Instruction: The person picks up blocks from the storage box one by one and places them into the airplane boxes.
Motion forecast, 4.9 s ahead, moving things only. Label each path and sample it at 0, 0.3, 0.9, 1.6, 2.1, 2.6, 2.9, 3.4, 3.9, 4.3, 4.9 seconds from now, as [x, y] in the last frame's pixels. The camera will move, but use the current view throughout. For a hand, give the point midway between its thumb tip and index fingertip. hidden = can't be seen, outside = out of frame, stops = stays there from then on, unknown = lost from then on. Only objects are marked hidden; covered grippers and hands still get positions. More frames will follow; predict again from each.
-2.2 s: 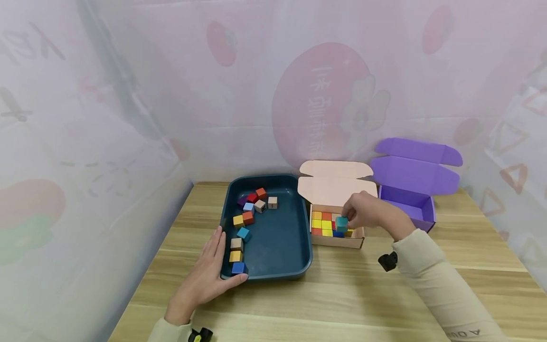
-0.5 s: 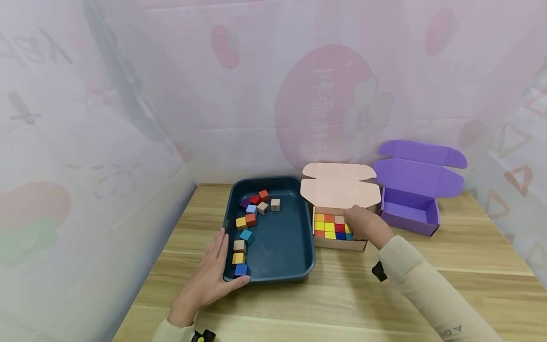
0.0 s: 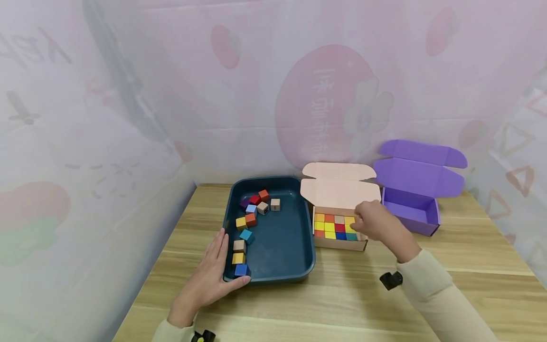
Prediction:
pink cardboard box: [340, 222] [340, 222] [340, 222] [337, 207] [335, 195] [334, 189] stops
purple cardboard box: [411, 204] [411, 204] [411, 204] [411, 204] [411, 204] [411, 204] [411, 204] [409, 204] [409, 205] [410, 206] [413, 223]
right hand: [347, 227] [351, 235] [347, 228] [342, 224] [340, 213] [341, 207] [365, 197] [425, 207] [429, 218] [429, 221] [434, 238]

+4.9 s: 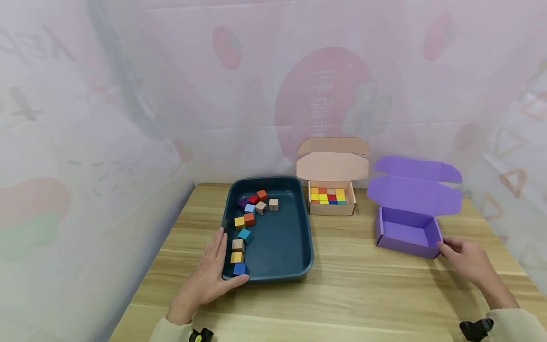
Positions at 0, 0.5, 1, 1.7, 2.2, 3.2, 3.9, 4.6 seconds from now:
purple cardboard box: [409, 223] [378, 226] [355, 226] [355, 226] [353, 233] [349, 237] [346, 236] [341, 236]
right hand: [430, 238] [398, 242] [373, 239] [371, 221] [370, 238] [347, 247] [344, 248] [320, 290]

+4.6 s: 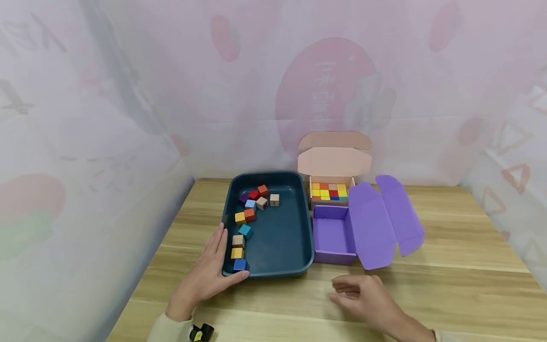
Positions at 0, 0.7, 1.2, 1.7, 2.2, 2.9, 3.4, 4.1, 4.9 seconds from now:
dark blue block: [240, 265] [240, 265] [240, 265] [240, 265] [260, 244] [323, 217] [320, 224] [318, 219] hidden
right hand: [322, 287] [254, 256] [236, 263] [235, 266] [254, 243] [317, 217] [315, 222] [313, 217] [275, 213]

